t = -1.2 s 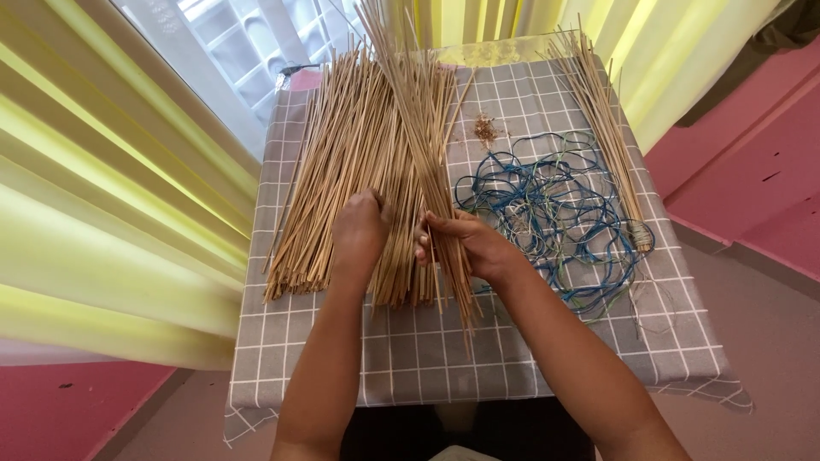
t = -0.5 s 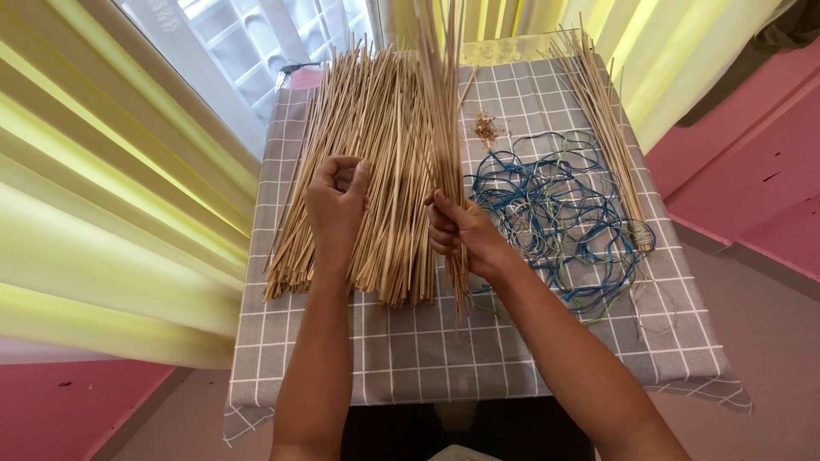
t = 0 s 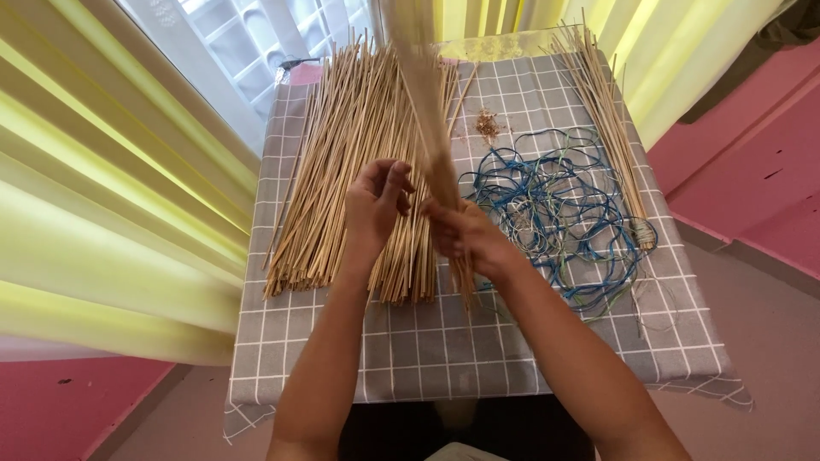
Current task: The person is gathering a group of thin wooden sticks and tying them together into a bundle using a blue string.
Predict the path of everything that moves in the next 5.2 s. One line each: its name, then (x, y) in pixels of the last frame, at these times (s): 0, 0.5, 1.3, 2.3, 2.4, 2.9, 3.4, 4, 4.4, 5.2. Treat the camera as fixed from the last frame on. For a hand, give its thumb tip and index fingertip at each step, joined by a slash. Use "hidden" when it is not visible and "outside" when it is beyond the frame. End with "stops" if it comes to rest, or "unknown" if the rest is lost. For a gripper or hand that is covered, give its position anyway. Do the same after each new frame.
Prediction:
bundle of thin wooden sticks: (434, 149) (491, 141) (467, 143) (460, 145) (451, 148) (457, 146) (457, 145) (437, 151) (452, 148) (465, 143)
left hand: (400, 163)/(407, 172) (440, 215)/(444, 211) (438, 209)/(422, 184) (394, 173)/(390, 168) (409, 176)/(405, 172) (388, 213)/(379, 212) (380, 205)/(375, 209) (418, 182)/(417, 179) (407, 210)/(396, 214) (395, 204)/(387, 211)
right hand: (431, 201)/(432, 216) (469, 171)/(460, 185) (449, 179)/(444, 198) (443, 185)/(427, 193) (438, 190)/(426, 198) (440, 188)/(435, 201) (441, 187)/(435, 200) (430, 202)/(428, 213) (435, 192)/(426, 196) (445, 187)/(433, 191)

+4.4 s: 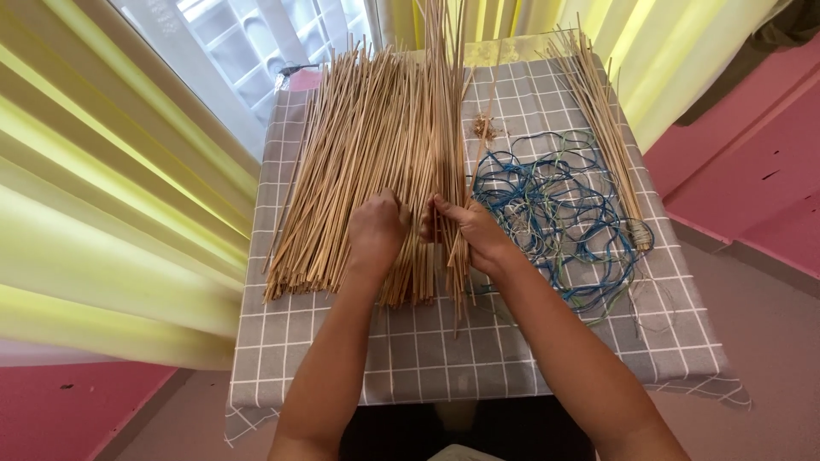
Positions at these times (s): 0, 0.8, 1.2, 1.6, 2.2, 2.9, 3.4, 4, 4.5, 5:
bundle of thin wooden sticks: (448, 151) (461, 146) (450, 152) (462, 147) (464, 147) (446, 151) (465, 146) (459, 149) (467, 147) (457, 147)
left hand: (405, 213)/(395, 217) (393, 207)/(385, 215) (417, 185)/(416, 184) (422, 225)/(408, 222) (400, 193)/(390, 195) (413, 210)/(401, 209) (396, 198)/(392, 199) (419, 192)/(421, 193) (410, 210)/(404, 212) (406, 181)/(408, 180)
right hand: (432, 195)/(424, 199) (443, 190)/(431, 194) (427, 192)/(417, 198) (445, 184)/(426, 189) (450, 182)/(430, 187) (428, 191)/(420, 198) (447, 182)/(434, 190) (436, 193)/(430, 198) (447, 182)/(431, 183) (440, 186)/(427, 189)

